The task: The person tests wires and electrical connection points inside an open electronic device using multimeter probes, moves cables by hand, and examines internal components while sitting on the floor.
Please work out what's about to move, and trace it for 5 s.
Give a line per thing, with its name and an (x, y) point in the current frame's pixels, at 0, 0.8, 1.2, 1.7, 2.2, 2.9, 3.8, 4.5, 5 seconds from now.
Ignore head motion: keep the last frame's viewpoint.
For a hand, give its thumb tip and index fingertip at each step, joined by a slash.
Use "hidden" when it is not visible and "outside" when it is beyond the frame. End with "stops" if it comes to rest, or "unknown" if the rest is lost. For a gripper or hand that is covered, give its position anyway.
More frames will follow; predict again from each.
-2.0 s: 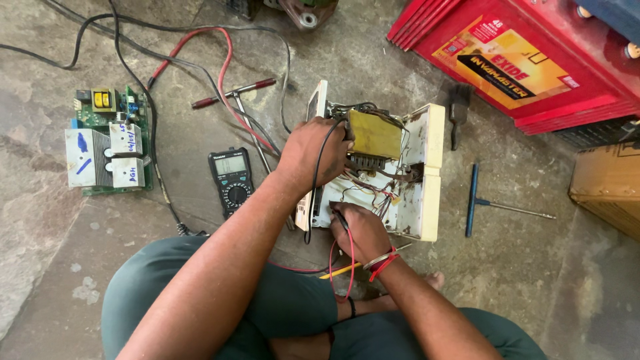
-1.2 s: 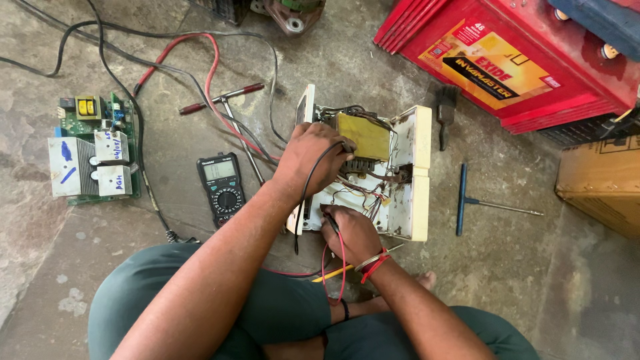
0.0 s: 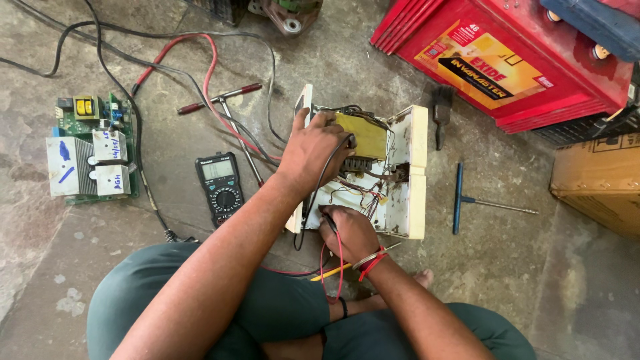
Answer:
red multimeter probe: (330, 222) (325, 220) (325, 221) (327, 222) (326, 222) (326, 224) (329, 223) (348, 172) (354, 170)
black multimeter probe: (351, 142) (350, 140) (346, 140) (322, 108) (328, 118) (328, 119) (333, 118) (333, 118) (339, 115)
left hand: (350, 152)/(346, 141) (348, 151)/(344, 140) (339, 158)/(333, 150) (329, 120)/(323, 111) (330, 129)/(325, 123) (331, 132)/(323, 125) (336, 129)/(327, 120) (332, 130)/(327, 114) (325, 134)/(329, 118)
right hand: (323, 223)/(322, 213) (319, 223)/(321, 219) (320, 223)/(320, 219) (319, 224)/(322, 220) (318, 223)/(320, 216) (317, 223)/(319, 219) (319, 229)/(326, 226) (340, 178)/(344, 156) (352, 173)/(348, 153)

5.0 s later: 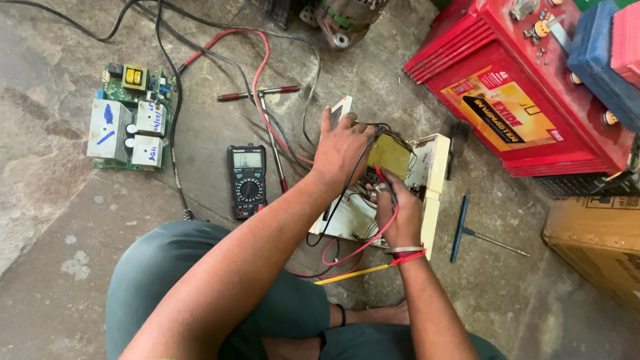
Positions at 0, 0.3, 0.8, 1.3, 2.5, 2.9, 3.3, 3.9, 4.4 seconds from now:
left hand: (363, 147)/(367, 133) (361, 145)/(366, 135) (368, 141)/(359, 129) (371, 148)/(362, 139) (371, 148)/(362, 141) (370, 148)/(363, 141) (369, 149)/(360, 145) (370, 150)/(362, 147) (372, 149)/(368, 138)

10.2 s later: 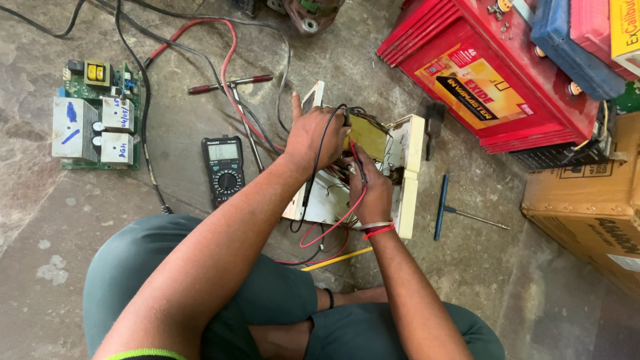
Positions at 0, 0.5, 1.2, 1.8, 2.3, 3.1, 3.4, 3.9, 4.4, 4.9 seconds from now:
red multimeter probe: (358, 161) (357, 162) (357, 162) (359, 161) (373, 161) (544, 202) (465, 232) hidden hidden hidden
black multimeter probe: (346, 118) (346, 118) (346, 117) (346, 117) (325, 78) (319, 129) (322, 173) (318, 181) (309, 182) (313, 182)
left hand: (345, 130)/(339, 118) (344, 130)/(336, 120) (345, 129)/(337, 120) (345, 130)/(338, 119) (335, 88)/(338, 74) (341, 127)/(346, 129) (324, 182)/(333, 166) (327, 191)/(327, 177) (314, 192)/(319, 181) (314, 192)/(324, 181)
right hand: (355, 166)/(358, 143) (355, 171)/(357, 144) (355, 168)/(356, 144) (355, 168)/(357, 145) (365, 162)/(370, 141) (539, 206)/(548, 192) (458, 236)/(453, 223) (359, 253)/(349, 233) stops

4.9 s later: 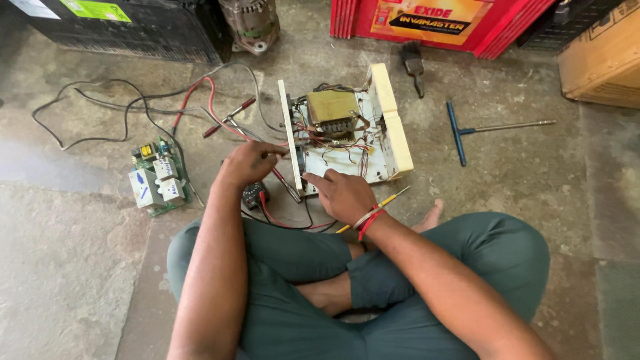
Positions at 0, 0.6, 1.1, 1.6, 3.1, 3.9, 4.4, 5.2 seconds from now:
red multimeter probe: hidden (320, 190) (332, 181) (319, 180) (321, 186) (314, 174) (317, 167) (313, 165)
black multimeter probe: (272, 153) (276, 165) (274, 161) (271, 164) (266, 143) (260, 127) (258, 133) (266, 111)
left hand: (274, 158)/(284, 150) (279, 171)/(286, 165) (275, 167)/(281, 162) (271, 170)/(283, 165) (269, 126)/(280, 124) (264, 126)/(267, 126) (266, 130)/(267, 137) (272, 118)/(268, 111)
right hand: (320, 191)/(307, 176) (318, 194)/(307, 186) (334, 184)/(330, 171) (320, 182)/(316, 172) (324, 176)/(312, 174) (302, 173)/(297, 167) (305, 167)/(305, 161) (306, 165)/(305, 154)

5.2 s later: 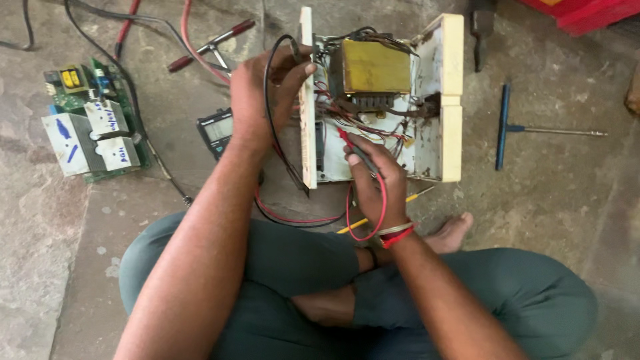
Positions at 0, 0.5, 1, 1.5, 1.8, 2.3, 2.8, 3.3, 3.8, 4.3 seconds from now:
red multimeter probe: (358, 152) (446, 160) (424, 222) (383, 282) (391, 244) (378, 273) (365, 236) (370, 233) (370, 233) hidden
black multimeter probe: (303, 54) (300, 72) (360, 228) (355, 218) (355, 220) (361, 221) (371, 219) (354, 214) hidden hidden
open white inverter case with transformer: (378, 106) (378, 106) (378, 106) (378, 106) (378, 106) (378, 106) (378, 106) (378, 119) (396, 102) (392, 103)
left hand: (311, 67)/(303, 50) (320, 83)/(316, 78) (346, 231)/(349, 222) (349, 221)/(351, 211) (353, 224)/(349, 217) (350, 228)/(355, 216) (364, 222)/(367, 207) (333, 161)/(293, 138) (372, 165)/(317, 133) (335, 106)/(327, 135)
right hand: (353, 157)/(352, 137) (437, 169)/(439, 155) (430, 243)/(420, 220) (391, 300)/(405, 285) (400, 275)/(403, 270) (389, 290)/(385, 276) (379, 257)/(377, 244) (427, 191)/(440, 174) (454, 164)/(458, 157) (453, 174)/(454, 155)

